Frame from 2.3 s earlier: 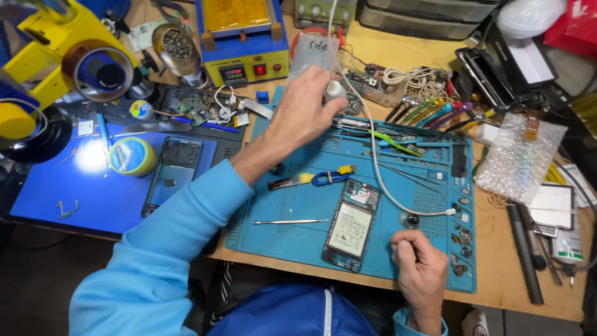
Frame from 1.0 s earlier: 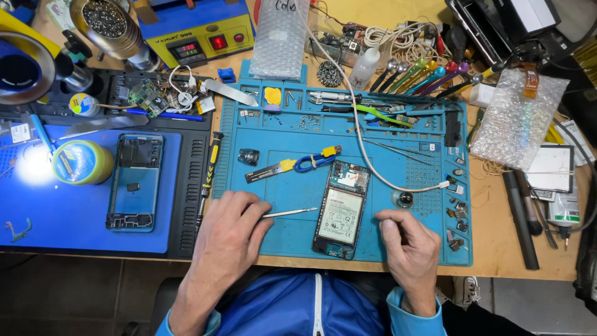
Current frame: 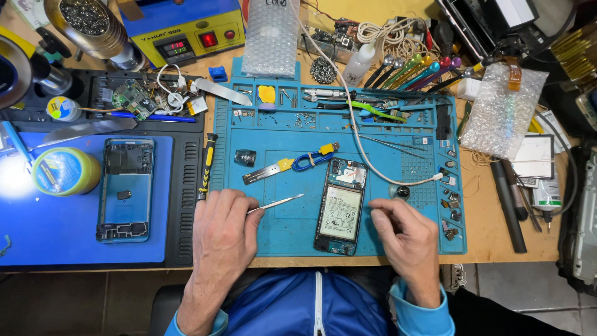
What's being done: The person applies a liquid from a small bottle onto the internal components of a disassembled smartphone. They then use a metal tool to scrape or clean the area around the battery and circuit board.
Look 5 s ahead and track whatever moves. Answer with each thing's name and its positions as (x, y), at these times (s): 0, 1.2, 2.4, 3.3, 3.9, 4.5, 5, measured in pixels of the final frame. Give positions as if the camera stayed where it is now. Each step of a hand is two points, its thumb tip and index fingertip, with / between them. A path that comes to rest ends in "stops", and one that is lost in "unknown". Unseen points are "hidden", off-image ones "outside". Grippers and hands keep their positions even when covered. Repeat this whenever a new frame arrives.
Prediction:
small translucent squeeze bottle: (357, 67) (310, 206) (324, 238) (319, 231) (324, 232) (296, 215) (322, 234)
white bottle cap with needle tip: (367, 51) (343, 186) (391, 206) (381, 241) (362, 229) (321, 192) (350, 222)
thin metal spudger: (269, 206) (257, 203) stops
left hand: (261, 211)/(254, 214) (325, 215)/(304, 196) (343, 274)/(335, 246) (333, 250)/(333, 221) (341, 252)/(330, 219) (326, 238)/(311, 217) (343, 245)/(325, 225)
right hand: (378, 214)/(376, 208) (324, 227)/(320, 192) (401, 237)/(395, 198) (384, 269)/(389, 234) (357, 266)/(385, 205) (381, 248)/(396, 184) (344, 245)/(342, 220)

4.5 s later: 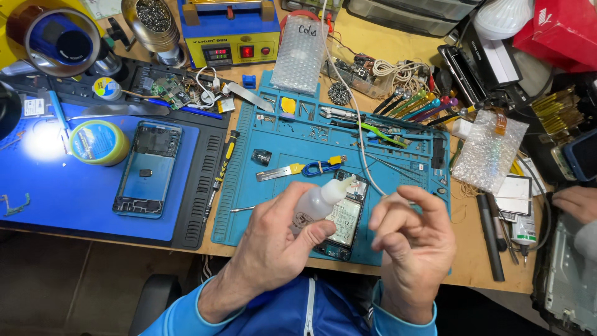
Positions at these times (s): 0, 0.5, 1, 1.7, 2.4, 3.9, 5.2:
small translucent squeeze bottle: (311, 209) (331, 226) (334, 231) (348, 121) (364, 89) (366, 96) (366, 96)
white bottle cap with needle tip: (336, 190) (358, 218) (362, 225) (363, 98) (372, 77) (377, 80) (377, 80)
opened smartphone with exposed battery: (342, 219) (342, 219) (342, 219) (342, 219) (342, 219) (355, 212) (393, 215)
thin metal spudger: (244, 209) (244, 209) (244, 209) (244, 209) (244, 209) (244, 209) (330, 269)
left hand: (335, 232)/(322, 213) (347, 243)/(332, 223) (347, 249)/(335, 233) (358, 140)/(355, 124) (368, 108)/(367, 76) (353, 256)/(327, 219) (369, 257)/(369, 260)
right hand: (384, 240)/(400, 191) (354, 234)/(351, 216) (416, 213)/(404, 217) (422, 230)/(411, 255) (408, 238)/(393, 258) (386, 216)/(373, 191) (441, 207)/(387, 179)

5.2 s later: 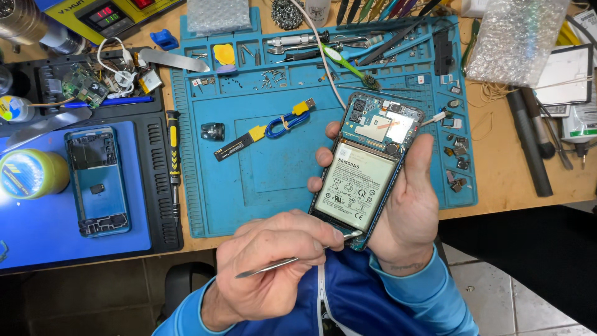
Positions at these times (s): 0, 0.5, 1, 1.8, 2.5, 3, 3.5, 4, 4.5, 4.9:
opened smartphone with exposed battery: (365, 171) (368, 170) (369, 169) (385, 165) (380, 157) (391, 161) (399, 167) (392, 171) (412, 184) (422, 180)
thin metal spudger: (297, 257) (303, 280) (328, 290) (353, 258) (356, 257) (300, 290) (312, 280) (352, 271) (345, 302) (345, 287)
left hand: (315, 256)/(320, 256) (315, 271)/(330, 272) (338, 289)/(340, 280) (343, 294)/(348, 286) (342, 305)/(350, 300) (306, 327)/(325, 292) (330, 291)/(327, 278) outside/(356, 316) outside/(339, 329) (359, 333)/(339, 324)
right hand: (430, 143)/(348, 124) (435, 144)/(350, 125) (436, 147)/(349, 125) (465, 139)/(356, 118) (461, 124)/(362, 108) (474, 145)/(367, 113) (485, 157)/(368, 125) (462, 133)/(386, 116) (508, 175)/(386, 136) (510, 159)/(398, 128)

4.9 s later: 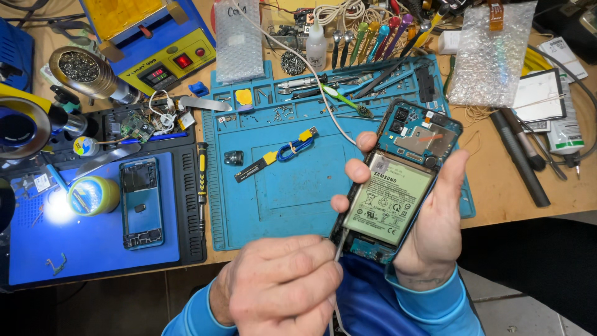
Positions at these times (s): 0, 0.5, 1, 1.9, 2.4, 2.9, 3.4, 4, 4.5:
opened smartphone with exposed battery: (396, 182) (372, 186) (378, 178) (391, 173) (391, 177) (402, 185) (413, 185) stops
thin metal spudger: (336, 273) (344, 266) (308, 263) (280, 197) stops
flat metal pry blade: (205, 104) (205, 104) (205, 104) (193, 107) (222, 147) (318, 228) (327, 251) (352, 248) (373, 245)
left hand: (339, 297)/(326, 295) (350, 314)/(346, 296) (289, 284)/(305, 275) (214, 140)/(218, 138) (236, 147)/(239, 143) (337, 210)/(336, 209) (347, 236)/(346, 226) (364, 244)/(364, 239) (374, 265)/(369, 262)
right hand: (460, 159)/(369, 141) (412, 150)/(361, 138) (429, 152)/(373, 138) (447, 149)/(395, 133) (450, 158)/(385, 141) (468, 184)/(381, 154) (481, 190)/(390, 157) (485, 167)/(396, 142) (472, 151)/(402, 139)

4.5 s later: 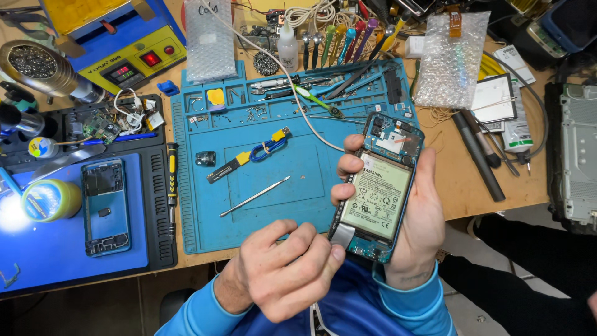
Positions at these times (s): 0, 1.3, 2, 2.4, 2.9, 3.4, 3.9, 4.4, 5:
opened smartphone with exposed battery: (378, 188) (380, 186) (398, 189) (402, 191) (412, 187) (410, 201) (405, 206) (417, 198) (416, 183)
flat metal pry blade: (340, 243) (316, 242) (376, 246) (342, 259) (358, 273) (368, 265) (378, 257) (389, 249) (394, 264)
left hand: (340, 262)/(335, 260) (319, 244)/(296, 266) (378, 264)/(370, 260) (378, 246)/(381, 243) (380, 258)/(387, 250) (384, 278)/(386, 267) (387, 278)/(391, 268) (385, 305)/(394, 264) (408, 261)/(402, 247)
right hand: (431, 150)/(367, 138) (432, 168)/(361, 151) (461, 174)/(381, 148) (469, 194)/(386, 150) (480, 212)/(392, 150) (489, 217)/(393, 168) (487, 225)/(392, 172) (488, 236)/(410, 159) (477, 208)/(417, 153)

